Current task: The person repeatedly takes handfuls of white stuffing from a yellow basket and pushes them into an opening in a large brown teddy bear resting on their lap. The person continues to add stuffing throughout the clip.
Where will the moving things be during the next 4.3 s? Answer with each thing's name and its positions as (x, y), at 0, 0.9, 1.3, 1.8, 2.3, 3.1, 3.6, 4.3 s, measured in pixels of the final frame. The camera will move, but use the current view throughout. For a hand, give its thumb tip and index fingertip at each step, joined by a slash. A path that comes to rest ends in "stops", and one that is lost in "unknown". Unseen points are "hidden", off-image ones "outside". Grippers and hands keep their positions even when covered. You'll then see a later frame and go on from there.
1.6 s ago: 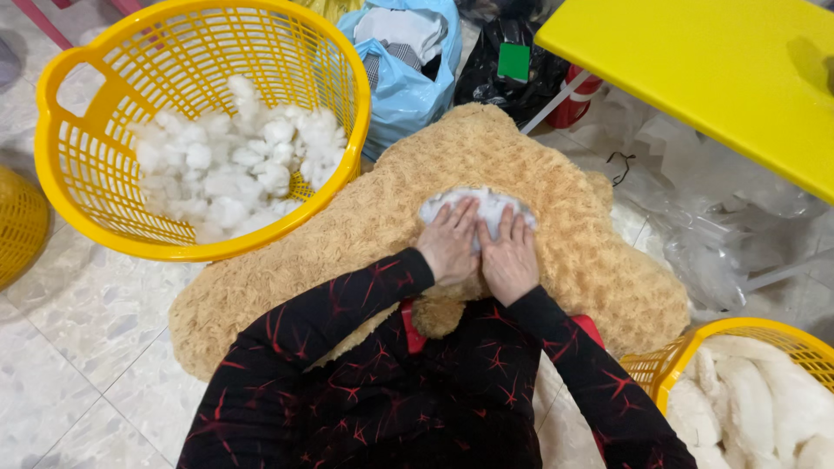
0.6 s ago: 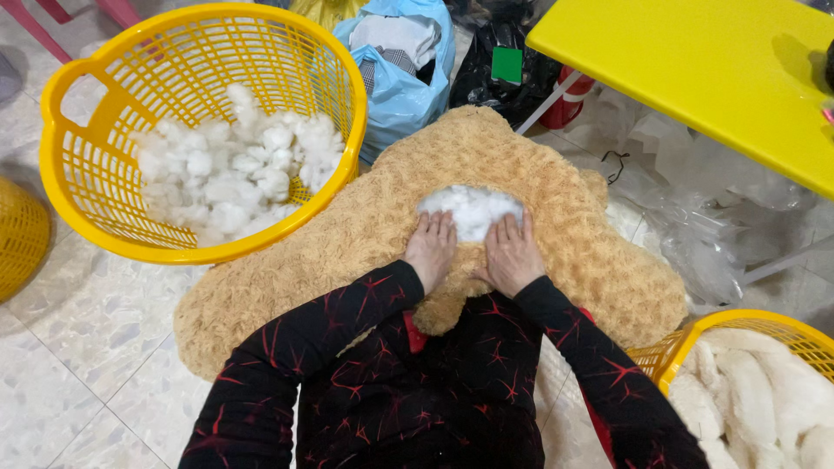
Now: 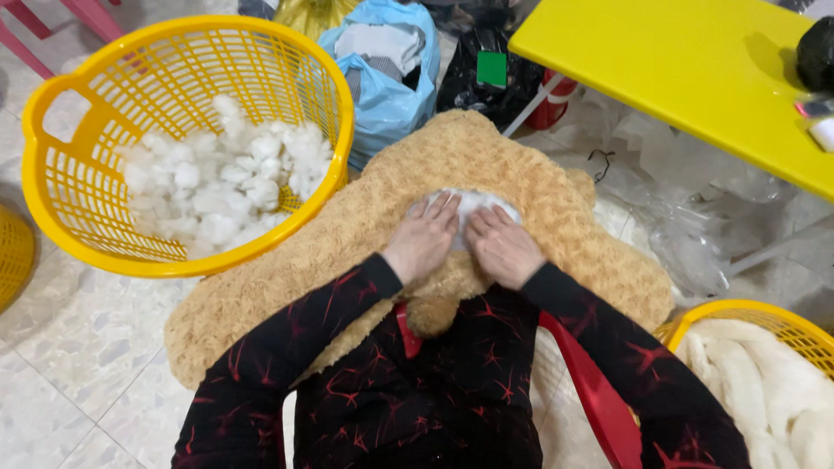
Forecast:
large brown teddy bear: (440, 237) (446, 249) (441, 244) (443, 251) (431, 253) stops
handful of white stuffing: hidden hidden hidden hidden hidden (271, 174) (254, 166) (487, 203)
left hand: (441, 239)/(448, 215) (481, 241)/(485, 234) (450, 232)/(447, 213) (436, 283)/(435, 255) (435, 257)/(441, 237) (278, 209)/(280, 198) (249, 173)/(244, 159) (472, 219)/(485, 183)
right hand: (485, 252)/(475, 231) (479, 227)/(489, 224) (482, 250)/(479, 233) (473, 279)/(479, 270) (447, 222)/(442, 211) (260, 237)/(263, 239) (277, 202)/(269, 191) (496, 217)/(505, 180)

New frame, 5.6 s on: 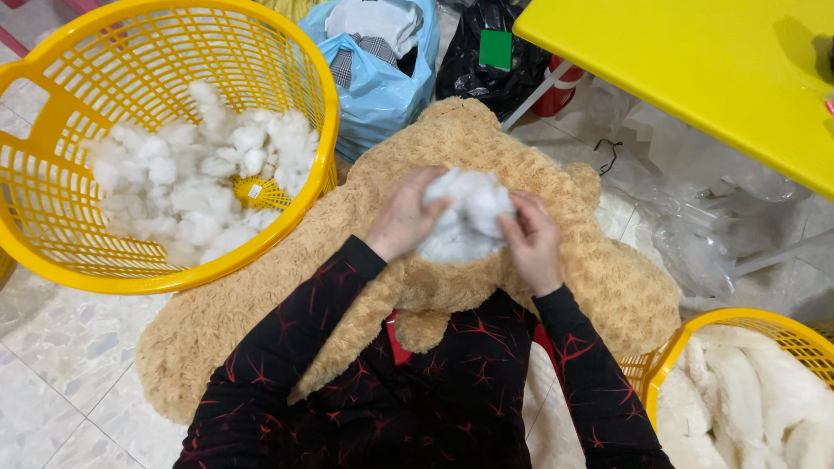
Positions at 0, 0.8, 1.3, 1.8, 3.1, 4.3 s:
handful of white stuffing: (469, 199) (459, 210) (453, 222) (454, 212) (467, 232) (470, 226)
left hand: (443, 207)/(442, 175) (432, 218)/(434, 173) (430, 215)/(435, 200) (406, 180)/(411, 175) (457, 224)/(471, 216) (419, 243)/(451, 214)
right hand: (502, 216)/(501, 198) (492, 235)/(499, 188) (466, 253)/(479, 208) (507, 214)/(507, 209) (473, 247)/(478, 223) (458, 258)/(453, 237)

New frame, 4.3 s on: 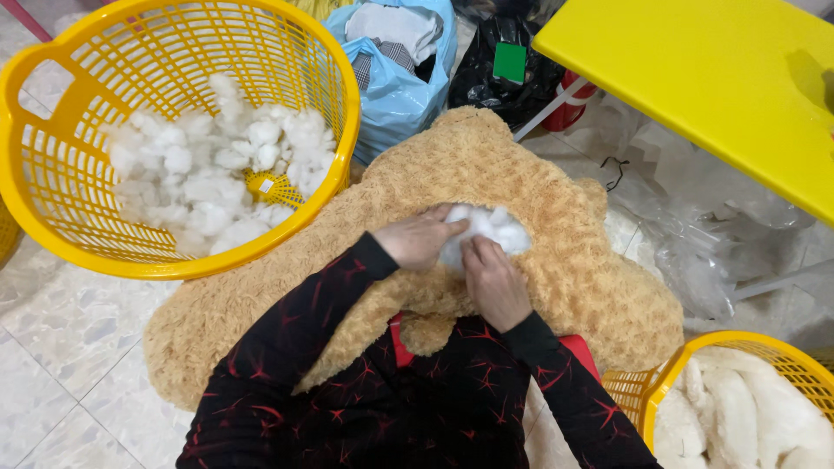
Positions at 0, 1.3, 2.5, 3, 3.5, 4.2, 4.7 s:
handful of white stuffing: hidden hidden (328, 135) (477, 212) (468, 229) hidden hidden
left hand: (431, 247)/(464, 220) (247, 218)/(260, 201) (314, 126)/(339, 117) (428, 199)/(441, 196) (449, 277)/(457, 241) (366, 235)/(385, 217) (204, 159)/(178, 127)
right hand: (469, 264)/(466, 243) (276, 223)/(284, 225) (353, 189)/(362, 135) (519, 226)/(510, 200) (471, 274)/(474, 244) (461, 235)/(446, 206) (278, 207)/(278, 202)

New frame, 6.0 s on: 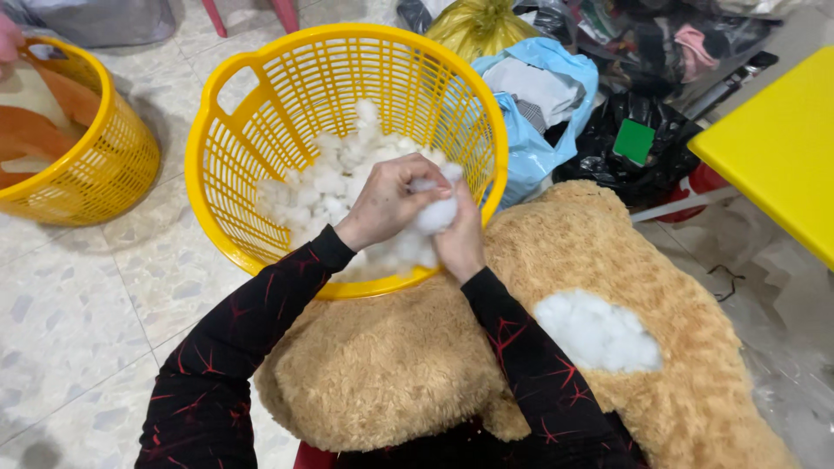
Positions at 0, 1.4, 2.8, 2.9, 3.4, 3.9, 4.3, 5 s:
large brown teddy bear: (541, 339) (541, 339) (541, 339) (541, 339) (551, 313) (578, 338) stops
handful of white stuffing: (430, 212) (644, 335) (628, 333) (624, 325) (585, 305) (607, 325) (608, 327) (630, 330)
left hand: (443, 190)/(442, 184) (560, 332)/(611, 296) (610, 334)/(661, 310) (606, 347)/(641, 323) (582, 326)/(603, 288) (576, 293)/(561, 264) (576, 308)/(588, 291) (603, 312)/(600, 307)
right hand: (425, 207)/(435, 170) (668, 347)/(710, 336) (613, 350)/(634, 325) (612, 352)/(632, 329) (612, 322)/(611, 307) (636, 355)/(647, 319) (603, 317)/(604, 311) (611, 336)/(618, 327)

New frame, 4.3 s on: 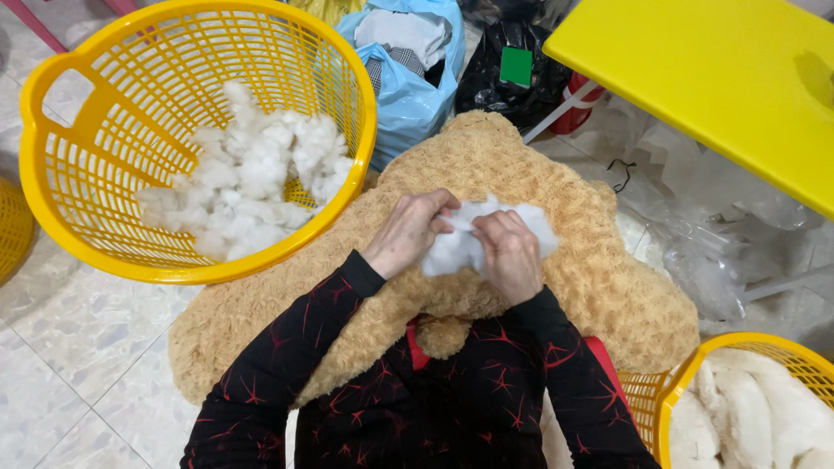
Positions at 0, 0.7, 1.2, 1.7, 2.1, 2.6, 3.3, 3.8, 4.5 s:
handful of white stuffing: (480, 234) (499, 231) (501, 230) (512, 231) (499, 230) (478, 233) (488, 231) (484, 230) (493, 229)
left hand: (446, 225)/(453, 207) (474, 224)/(471, 220) (479, 247)/(485, 204) (476, 247)/(493, 184) (482, 267)/(485, 236) (471, 239)/(490, 213) (459, 273)/(473, 204) (439, 218)/(451, 227) (462, 231)/(473, 229)
right hand: (476, 228)/(477, 223) (485, 241)/(489, 232) (513, 238)/(515, 230) (548, 235)/(542, 226) (523, 248)/(529, 224) (506, 243)/(507, 234) (489, 248)/(483, 234) (508, 235)/(507, 223) (503, 239)/(502, 223)

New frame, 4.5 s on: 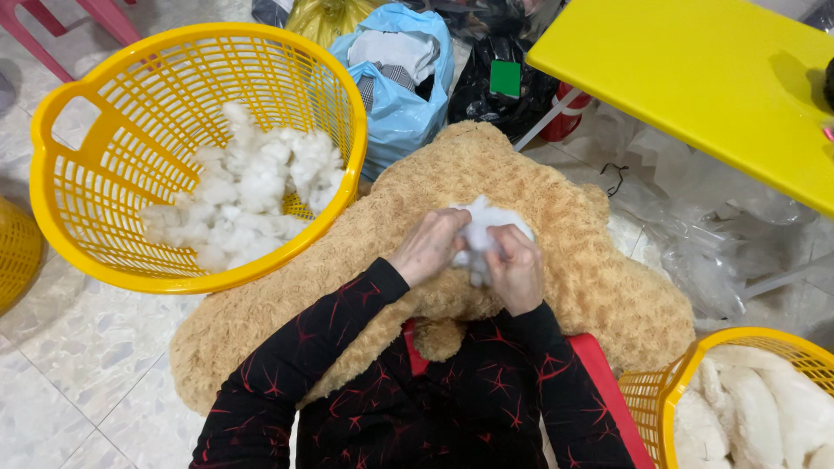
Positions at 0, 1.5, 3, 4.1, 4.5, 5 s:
handful of white stuffing: (482, 234) (479, 236) (472, 227) (457, 242) hidden hidden
left hand: (452, 237)/(463, 235) (449, 215)/(447, 223) (438, 253)/(446, 234) (442, 269)/(444, 227) (272, 198)/(267, 180) (272, 195)/(258, 185)
right hand: (492, 243)/(490, 228) (518, 229)/(517, 221) (503, 252)/(499, 223) (477, 246)/(461, 215) (312, 205)/(301, 181) (304, 218)/(301, 204)

